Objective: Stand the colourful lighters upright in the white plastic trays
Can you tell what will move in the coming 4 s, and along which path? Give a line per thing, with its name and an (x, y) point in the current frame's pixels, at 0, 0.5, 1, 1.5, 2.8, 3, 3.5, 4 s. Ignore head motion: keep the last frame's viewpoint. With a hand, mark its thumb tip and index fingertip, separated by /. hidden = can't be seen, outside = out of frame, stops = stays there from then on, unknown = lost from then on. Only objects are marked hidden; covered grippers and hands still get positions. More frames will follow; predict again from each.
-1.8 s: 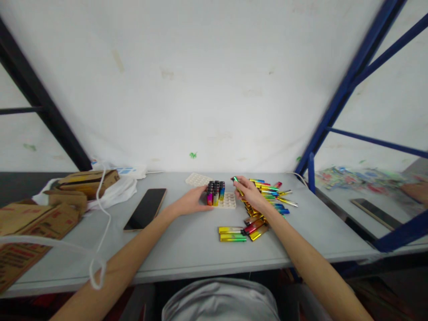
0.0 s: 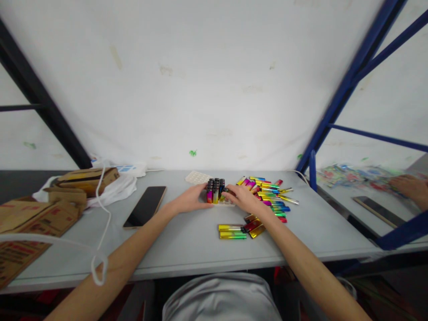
green and gold lighter: (231, 234) (231, 234) (230, 220) (233, 204) (236, 185) (236, 182) (233, 182) (224, 194)
green and gold lighter: (233, 237) (233, 237) (232, 224) (233, 211) stops
right hand: (222, 194)/(226, 197) (231, 200)/(230, 200) (237, 226)/(231, 218) (236, 203)/(233, 202) unknown

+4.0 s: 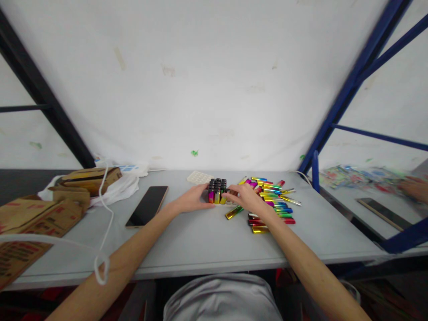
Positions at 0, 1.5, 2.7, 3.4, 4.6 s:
green and gold lighter: (225, 194) (223, 195) (220, 200) stops
green and gold lighter: (235, 212) (232, 210) (234, 188) (237, 183) (233, 187)
right hand: (223, 195)/(228, 199) (239, 211)/(234, 202) (231, 185)/(228, 175) (230, 181)/(233, 189) (228, 185)/(234, 191)

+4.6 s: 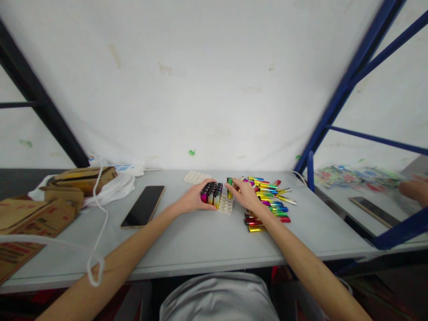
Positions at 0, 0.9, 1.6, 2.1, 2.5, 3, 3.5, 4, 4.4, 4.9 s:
purple and gold lighter: hidden (248, 183) (246, 183) (243, 180) (239, 177) (239, 182) (236, 180) (226, 189) (224, 190) (222, 190)
right hand: (225, 184)/(231, 191) (223, 193)/(226, 191) (240, 186)/(247, 180) (239, 180)/(241, 171) (235, 176)/(233, 180) (230, 179)/(237, 190) (229, 179)/(232, 186) (224, 188)/(227, 193) (225, 189)/(229, 194) (231, 193)/(230, 190)

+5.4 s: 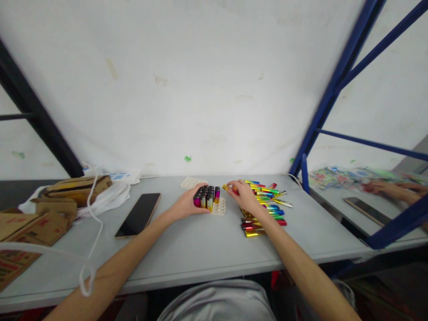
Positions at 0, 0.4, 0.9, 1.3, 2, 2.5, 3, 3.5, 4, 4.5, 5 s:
red and gold lighter: (230, 190) (231, 185) (229, 184) (232, 190) (228, 191) (218, 198) stops
right hand: (229, 190)/(227, 186) (229, 183)/(229, 180) (225, 184)/(221, 188) (225, 188)/(233, 197) (220, 191)/(227, 199) (216, 199)/(224, 204) (244, 181)/(245, 181) (231, 187)/(234, 181) (233, 182)/(234, 173) (227, 181)/(226, 187) (227, 186)/(233, 195)

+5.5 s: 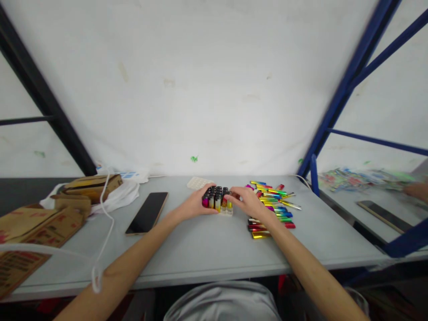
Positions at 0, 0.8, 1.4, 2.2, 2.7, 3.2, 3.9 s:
blue and gold lighter: hidden hidden (259, 183) (238, 186) (239, 192) (238, 188) (225, 203)
right hand: (225, 197)/(231, 202) (238, 186)/(243, 193) (256, 186)/(254, 185) (236, 180)/(233, 187) (235, 183)/(239, 197) (236, 180)/(230, 191) (225, 205)/(226, 200)

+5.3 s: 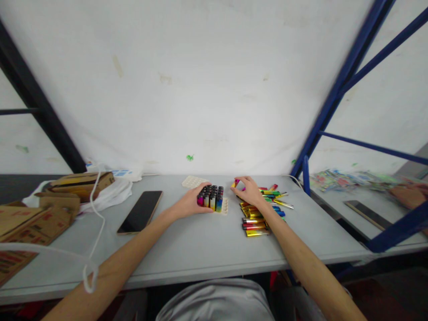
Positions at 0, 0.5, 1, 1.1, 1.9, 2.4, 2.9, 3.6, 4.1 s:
magenta and gold lighter: (236, 183) (233, 182) (234, 184) (234, 183) (238, 186) (232, 186) (224, 192) stops
pink-red and gold lighter: hidden hidden hidden hidden hidden hidden (246, 189) (244, 190) (238, 184)
right hand: (233, 188)/(235, 180) (233, 180)/(231, 178) (229, 184)/(230, 182) (230, 182)/(231, 182) (231, 186)/(236, 193) (227, 185)/(226, 191) (222, 194)/(225, 197) (236, 192)/(242, 183) (234, 184)/(234, 179)

